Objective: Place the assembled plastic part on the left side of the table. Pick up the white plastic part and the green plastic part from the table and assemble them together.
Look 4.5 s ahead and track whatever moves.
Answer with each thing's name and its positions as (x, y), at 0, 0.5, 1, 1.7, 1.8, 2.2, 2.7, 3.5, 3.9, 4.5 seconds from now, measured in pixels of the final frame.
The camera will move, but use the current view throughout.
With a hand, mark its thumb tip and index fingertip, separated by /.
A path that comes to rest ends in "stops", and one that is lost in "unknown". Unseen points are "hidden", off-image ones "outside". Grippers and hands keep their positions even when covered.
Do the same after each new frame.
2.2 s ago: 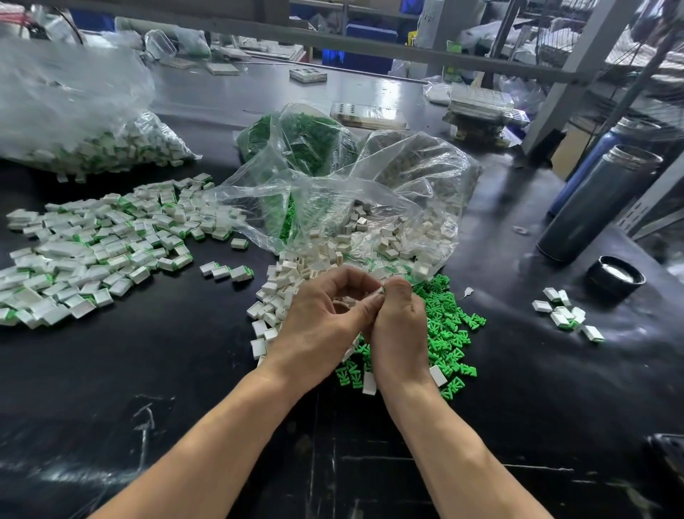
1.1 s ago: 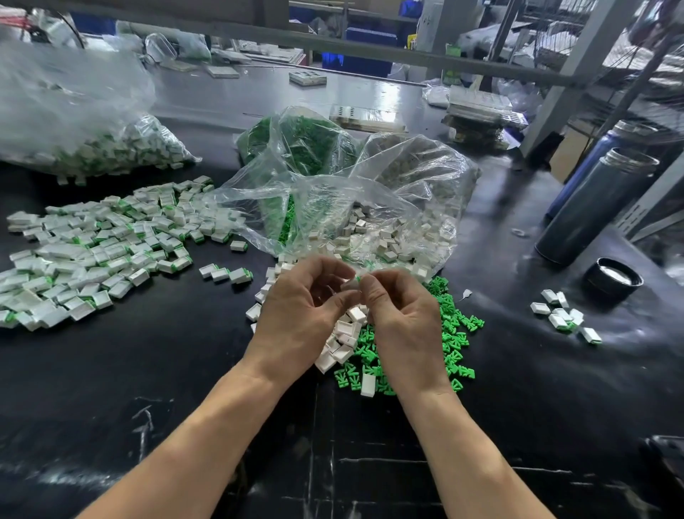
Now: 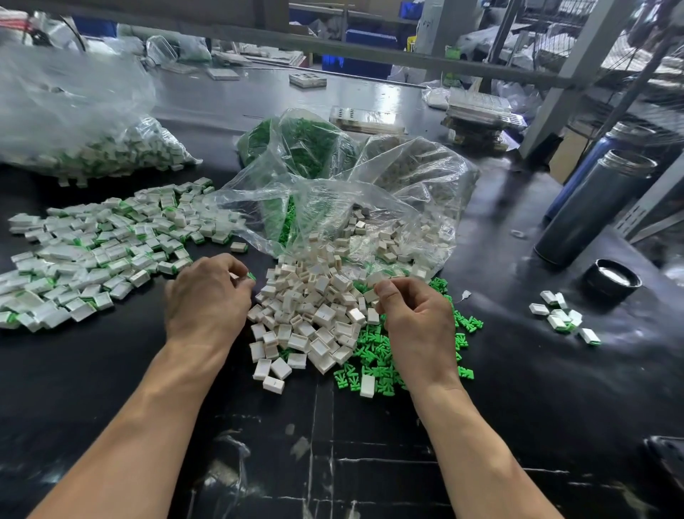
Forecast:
white plastic housing: hidden hidden hidden (270, 283) (268, 279) (318, 272) (342, 282) (345, 282) (348, 292) (346, 292)
green plastic clip: hidden hidden hidden (385, 318) (385, 316) (383, 287) (357, 282) (354, 285) (358, 291) (356, 291)
left hand: (254, 276)/(245, 270) (257, 269)/(252, 273) (280, 284)/(272, 286) (277, 278)/(265, 276) (272, 274)/(263, 271) (323, 281)/(324, 259) (345, 289)/(351, 274) (345, 287)/(344, 275) (351, 302)/(354, 281) (352, 296)/(356, 278)
right hand: (382, 276)/(376, 293) (386, 279)/(383, 298) (391, 302)/(391, 306) (382, 312)/(389, 312) (384, 311)/(390, 312) (381, 287)/(385, 284) (360, 285)/(358, 272) (357, 290)/(356, 276) (359, 289)/(359, 293) (358, 288)/(353, 297)

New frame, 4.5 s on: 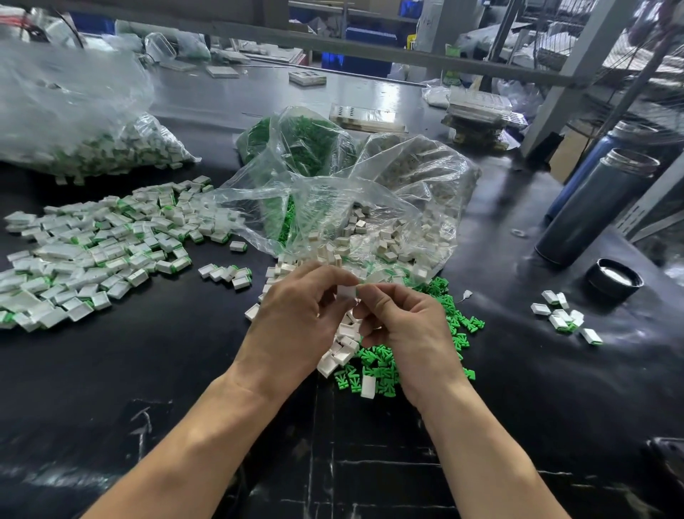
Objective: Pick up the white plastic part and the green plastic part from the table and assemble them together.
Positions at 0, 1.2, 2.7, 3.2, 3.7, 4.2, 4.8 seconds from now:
white plastic housing: (346, 292) (348, 302) (352, 300) (357, 284) (369, 295) (379, 301) (378, 299)
green plastic clip: (357, 291) (359, 301) hidden (364, 281) (377, 294) (385, 299) hidden
left hand: (353, 296)/(357, 278) (348, 309)/(358, 296) (353, 306)/(360, 295) (359, 289)/(360, 273) (369, 303)/(369, 292) (383, 306)/(380, 297) (380, 306)/(379, 300)
right hand: (358, 288)/(353, 297) (356, 304)/(358, 315) (359, 300)/(363, 314) (369, 284)/(358, 297) (398, 254)/(356, 308) (390, 268)/(350, 307) (395, 274)/(354, 315)

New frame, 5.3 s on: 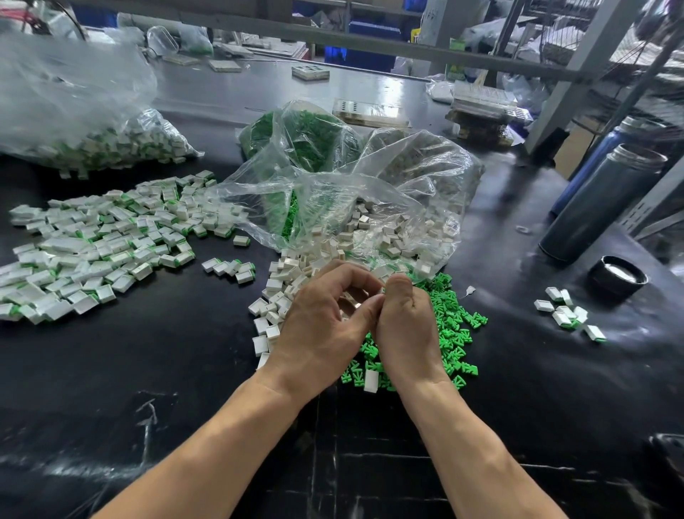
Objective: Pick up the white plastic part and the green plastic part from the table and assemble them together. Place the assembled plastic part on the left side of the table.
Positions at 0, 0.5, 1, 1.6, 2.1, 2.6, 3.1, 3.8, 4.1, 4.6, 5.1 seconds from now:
white plastic housing: (381, 292) (380, 292) (383, 291) (354, 274) (357, 281) (336, 273) (353, 277) (360, 282) (357, 280) (359, 284) (280, 262)
green plastic clip: hidden hidden hidden (359, 272) (367, 277) (344, 273) (360, 277) (365, 281) (364, 279) (367, 281) (326, 276)
left hand: (383, 299)/(382, 293) (383, 299)/(382, 293) (384, 299)/(384, 292) (353, 280)/(357, 270) (361, 291)/(369, 271) (340, 281)/(349, 262) (349, 282)/(359, 260) (351, 286)/(365, 269) (351, 281)/(363, 265) (360, 291)/(362, 271) (283, 261)/(277, 244)
right hand: (393, 273)/(355, 307) (393, 273)/(354, 306) (396, 270)/(349, 286) (364, 279)/(363, 274) (364, 281)/(368, 286) (385, 280)/(385, 287) (358, 288)/(364, 282) (357, 291)/(366, 289) (359, 284)/(368, 282) (371, 282)/(369, 296) (406, 254)/(395, 310)

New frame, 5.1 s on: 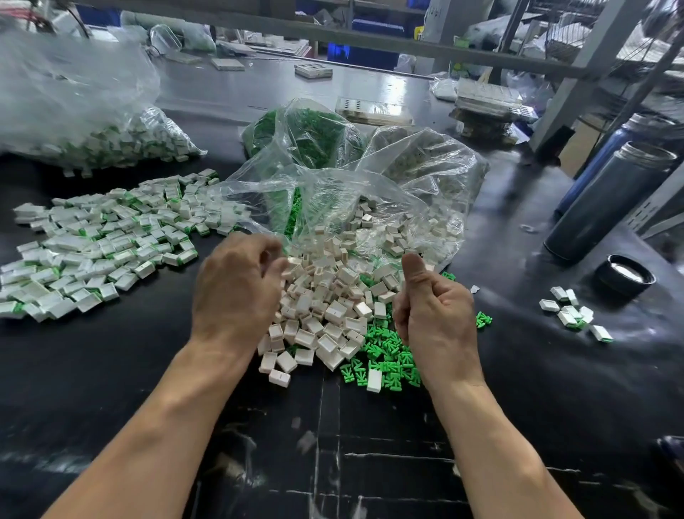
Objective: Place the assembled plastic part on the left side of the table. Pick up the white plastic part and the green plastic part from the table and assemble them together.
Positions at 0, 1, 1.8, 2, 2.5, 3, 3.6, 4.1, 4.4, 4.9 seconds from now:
white plastic housing: (282, 260) (244, 268) stops
green plastic clip: (329, 274) (253, 265) stops
white plastic housing: hidden (337, 310) (338, 280) (335, 264) (355, 266) (351, 271) (360, 282) stops
green plastic clip: hidden (375, 330) (379, 308) (374, 282) (367, 275) (370, 278) stops
left hand: (285, 260)/(280, 242) (348, 321)/(344, 309) (342, 289)/(337, 275) (343, 280)/(342, 250) (356, 276)/(351, 258) (349, 270)/(347, 264) (357, 285)/(357, 280) (362, 287)/(359, 281) stops
right hand: (410, 252)/(399, 309) (366, 330)/(386, 331) (375, 307)/(388, 313) (373, 287)/(378, 277) (371, 280)/(369, 260) (375, 277)/(380, 271) (373, 276)/(375, 273) (373, 276)/(374, 278) (369, 282)/(369, 282) (369, 282)/(366, 285)

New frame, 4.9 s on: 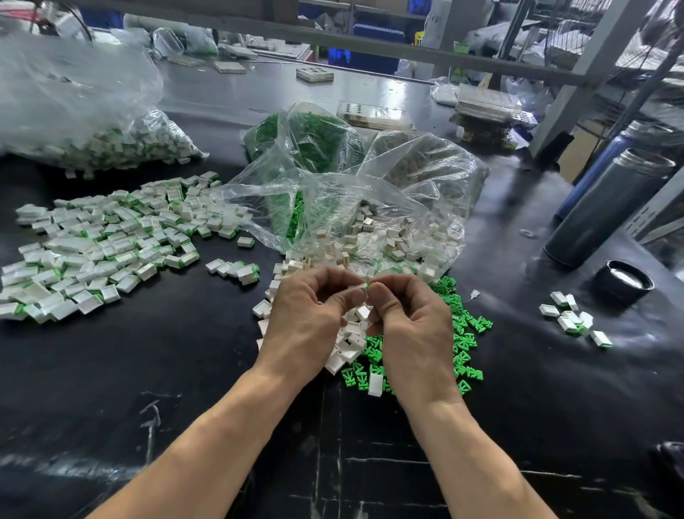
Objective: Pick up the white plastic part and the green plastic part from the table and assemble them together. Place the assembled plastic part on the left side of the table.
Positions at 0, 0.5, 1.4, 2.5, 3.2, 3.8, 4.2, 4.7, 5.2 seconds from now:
white plastic housing: (363, 288) (358, 289) (364, 286) (388, 297) (387, 296) (386, 295) (364, 281) (364, 286) (322, 264)
green plastic clip: (368, 285) (365, 285) (371, 284) (393, 295) (390, 293) (390, 292) (370, 279) (371, 280) (311, 270)
left hand: (363, 293)/(363, 287) (359, 291)/(362, 286) (366, 294)/(365, 282) (392, 301)/(391, 296) (391, 301)/(391, 295) (390, 301)/(390, 296) (372, 287)/(368, 278) (376, 297)/(369, 278) (331, 272)/(326, 258)
right hand: (371, 286)/(368, 289) (369, 286)/(367, 289) (377, 286)/(368, 285) (402, 281)/(353, 285) (400, 281)/(355, 294) (402, 282)/(356, 298) (402, 264)/(385, 281) (375, 276)/(372, 285) (386, 276)/(385, 280)

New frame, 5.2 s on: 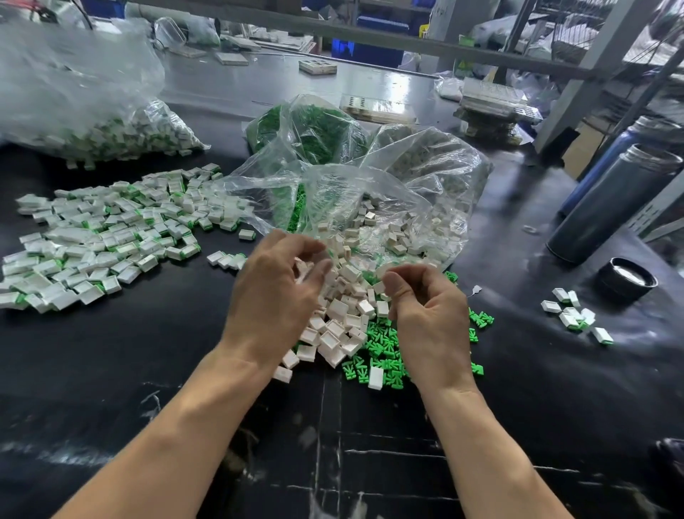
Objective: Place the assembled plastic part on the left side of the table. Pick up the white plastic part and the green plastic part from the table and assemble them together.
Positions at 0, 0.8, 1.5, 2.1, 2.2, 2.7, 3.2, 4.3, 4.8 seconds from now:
white plastic housing: (324, 257) (239, 253) stops
green plastic clip: (310, 263) (245, 252) stops
white plastic housing: hidden hidden (287, 274) (288, 276) (290, 274) (308, 244) (349, 271) (360, 267) (359, 268)
green plastic clip: hidden hidden (408, 301) (404, 291) (407, 281) (387, 274) (362, 271) (370, 270) (367, 268)
left hand: (333, 265)/(328, 251) (245, 259)/(239, 252) (283, 271)/(291, 261) (289, 277)/(290, 261) (286, 278)/(291, 260) (308, 256)/(309, 235) (358, 285)/(363, 259) (360, 273)/(362, 278) (358, 272)/(357, 265)
right hand: (388, 270)/(387, 274) (398, 270)/(388, 289) (407, 299)/(409, 300) (404, 285)/(404, 286) (407, 278)/(404, 279) (383, 276)/(387, 264) (362, 278)/(365, 268) (372, 277)/(371, 268) (372, 273)/(371, 262)

